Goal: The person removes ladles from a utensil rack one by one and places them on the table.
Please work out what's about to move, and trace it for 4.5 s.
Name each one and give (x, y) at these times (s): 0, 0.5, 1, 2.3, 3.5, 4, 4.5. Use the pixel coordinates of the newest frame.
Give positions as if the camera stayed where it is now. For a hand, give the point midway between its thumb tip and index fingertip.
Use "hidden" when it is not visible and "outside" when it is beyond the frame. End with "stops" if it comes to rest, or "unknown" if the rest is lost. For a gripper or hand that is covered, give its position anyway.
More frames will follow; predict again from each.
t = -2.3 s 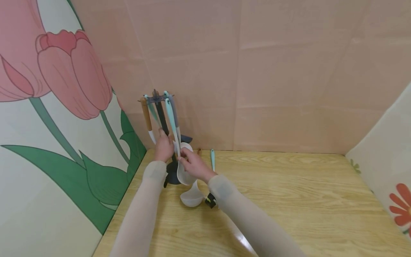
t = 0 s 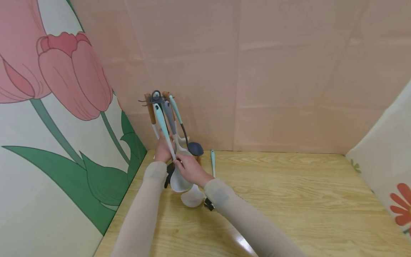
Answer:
white ladle with mint handle: (172, 152) (172, 151) (172, 152) (175, 154) (185, 153) (190, 154) (193, 154)
right hand: (181, 163) (181, 162) (181, 162) (184, 164) (194, 166) (197, 165) (200, 166)

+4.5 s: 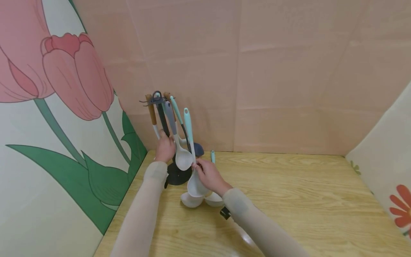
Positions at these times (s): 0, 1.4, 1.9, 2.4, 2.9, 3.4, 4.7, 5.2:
white ladle with mint handle: (193, 154) (213, 157) (220, 158) (226, 161) (230, 166) (231, 172) (230, 178) (229, 178)
right hand: (200, 166) (218, 167) (226, 166) (234, 169) (238, 175) (241, 182) stops

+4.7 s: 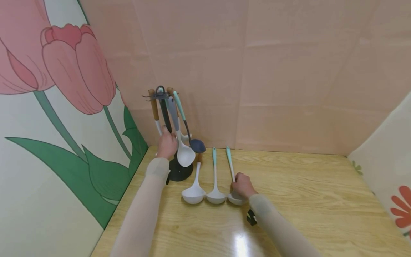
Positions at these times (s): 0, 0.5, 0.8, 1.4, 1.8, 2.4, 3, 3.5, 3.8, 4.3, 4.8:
right hand: (242, 183) (242, 182) (242, 182) (241, 179) (236, 173) (210, 161) (195, 154) (190, 149) (188, 147) (188, 149) (188, 151)

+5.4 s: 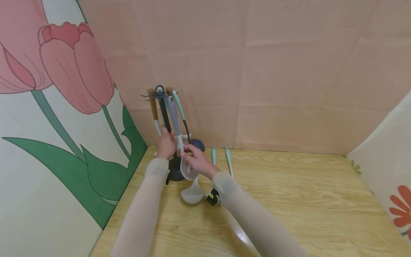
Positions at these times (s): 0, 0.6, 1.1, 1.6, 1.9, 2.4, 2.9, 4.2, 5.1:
white ladle with gray-purple handle: (180, 141) (180, 141) (178, 144) (176, 145) (176, 146) (176, 146) (176, 145) (178, 147) (182, 149)
right hand: (188, 152) (188, 156) (186, 158) (184, 160) (183, 161) (184, 160) (184, 159) (185, 161) (190, 163)

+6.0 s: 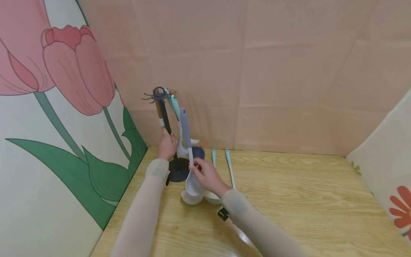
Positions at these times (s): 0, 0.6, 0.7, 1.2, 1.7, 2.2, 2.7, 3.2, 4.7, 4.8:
white ladle with gray-purple handle: (191, 153) (197, 153) (198, 153) (202, 153) (206, 152) (209, 153) (214, 153) (217, 153) (241, 153) (242, 155)
right hand: (197, 167) (202, 165) (204, 164) (207, 163) (210, 163) (214, 164) (218, 163) (222, 163) (246, 163) (247, 164)

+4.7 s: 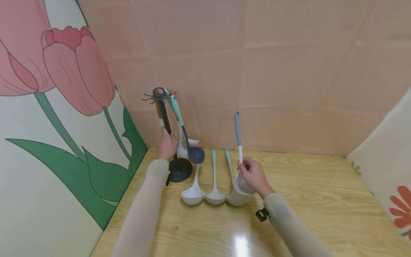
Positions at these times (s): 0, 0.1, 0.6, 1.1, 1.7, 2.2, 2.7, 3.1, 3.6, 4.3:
white ladle with gray-purple handle: (241, 155) (242, 157) (249, 162) (252, 168) (251, 174) (250, 176) stops
right hand: (245, 165) (247, 166) (256, 171) (259, 176) (259, 181) (258, 185) (258, 185) (259, 184) (259, 184) (258, 180)

